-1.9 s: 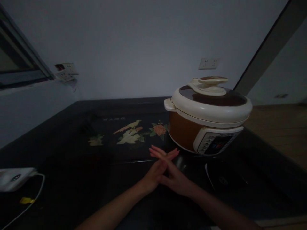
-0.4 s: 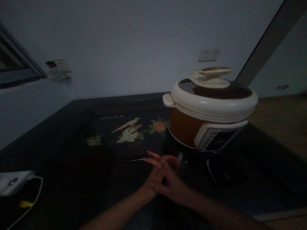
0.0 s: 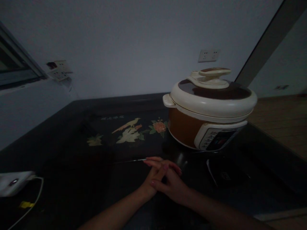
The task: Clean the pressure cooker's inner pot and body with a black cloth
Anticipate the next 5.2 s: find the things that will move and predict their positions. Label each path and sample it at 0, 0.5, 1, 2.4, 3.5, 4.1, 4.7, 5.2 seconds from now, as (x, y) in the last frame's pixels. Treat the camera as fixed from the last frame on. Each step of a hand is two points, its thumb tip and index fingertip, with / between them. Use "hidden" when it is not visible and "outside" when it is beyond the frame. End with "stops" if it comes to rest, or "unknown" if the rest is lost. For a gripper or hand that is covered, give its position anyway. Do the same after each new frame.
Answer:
right hand: (148, 182)/(144, 163) (149, 180)/(145, 167) (150, 184)/(145, 173) stops

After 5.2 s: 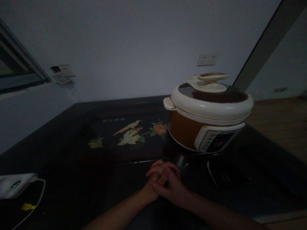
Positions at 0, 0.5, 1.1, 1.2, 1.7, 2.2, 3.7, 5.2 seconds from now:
left hand: (171, 170)/(178, 176) (171, 170)/(178, 176) (170, 169)/(178, 175) (171, 169)/(178, 176) (171, 169)/(178, 177) (171, 170)/(178, 176) (171, 169)/(178, 175) (172, 170)/(175, 152)
right hand: (152, 185)/(146, 176) (153, 185)/(147, 176) (153, 184)/(146, 175) (152, 185)/(146, 175) (153, 184)/(146, 175) (153, 185)/(146, 176) (153, 185)/(146, 176) (157, 186)/(152, 162)

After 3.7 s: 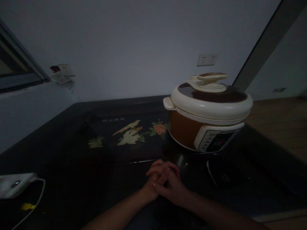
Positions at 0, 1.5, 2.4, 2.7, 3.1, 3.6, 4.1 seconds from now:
black cloth: (226, 174) (226, 174) (229, 177) (222, 178) (177, 180) (110, 175) (106, 173)
left hand: (171, 169)/(178, 175) (172, 170)/(175, 151) (215, 173)/(210, 166) (204, 171)/(206, 167) (172, 168)/(172, 164) (108, 161)/(108, 157) (100, 162)/(103, 155)
right hand: (152, 185)/(146, 175) (156, 186)/(152, 161) (227, 166)/(228, 164) (226, 173)/(226, 170) (186, 172)/(187, 166) (122, 171)/(125, 160) (120, 168)/(114, 163)

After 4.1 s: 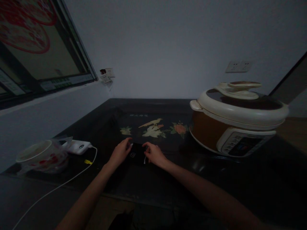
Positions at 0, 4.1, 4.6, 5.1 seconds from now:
brown and cream pressure cooker: (237, 120) (183, 114) (184, 114) (187, 114)
black cloth: (137, 154) (185, 163) stops
right hand: (146, 153)/(142, 148) (212, 93)/(207, 103) (211, 93)/(206, 104) (220, 98)/(209, 104)

